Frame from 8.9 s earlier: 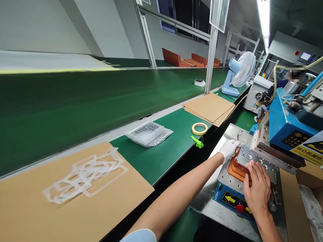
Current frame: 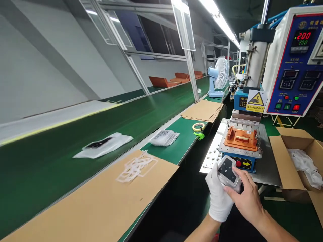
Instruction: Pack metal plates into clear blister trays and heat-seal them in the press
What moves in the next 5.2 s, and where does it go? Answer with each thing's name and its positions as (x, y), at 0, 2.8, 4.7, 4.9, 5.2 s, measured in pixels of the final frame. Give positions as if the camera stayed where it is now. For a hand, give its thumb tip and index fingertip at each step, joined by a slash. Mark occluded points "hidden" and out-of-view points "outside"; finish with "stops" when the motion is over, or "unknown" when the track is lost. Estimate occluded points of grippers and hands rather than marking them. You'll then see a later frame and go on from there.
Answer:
perforated metal fixture lid: (244, 123) (243, 133) (238, 129) (236, 128) (236, 128)
right hand: (229, 187)/(232, 168) (250, 145)/(254, 137) (228, 136)/(230, 134) stops

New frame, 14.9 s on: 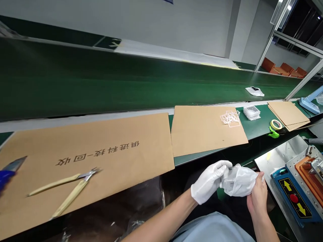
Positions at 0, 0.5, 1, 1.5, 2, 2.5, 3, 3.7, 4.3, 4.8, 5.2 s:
white protective pouch: (240, 182) (241, 182) (243, 175) (247, 186) (220, 199) hidden hidden hidden hidden hidden hidden
empty clear plastic tray: (227, 176) (227, 181) (220, 148) (206, 135) (205, 133) (205, 133) (205, 133) (205, 133) (205, 133) (207, 134) hidden
thin white gasket frame: hidden hidden hidden hidden hidden hidden hidden (229, 118) (229, 106) (221, 112) (229, 137)
left hand: (227, 165)/(231, 167) (222, 166)/(226, 169) (205, 143)/(205, 141) (199, 135)/(196, 128) (213, 190)/(215, 189) unknown
right hand: (262, 170)/(252, 172) (268, 170)/(256, 172) (270, 174)/(259, 170) (260, 178)/(255, 183) (231, 173)/(236, 179) (222, 183)/(226, 186) (230, 169)/(231, 174) (228, 118)/(227, 120) (230, 96)/(231, 100) (224, 105)/(227, 110) (228, 135)/(220, 127)

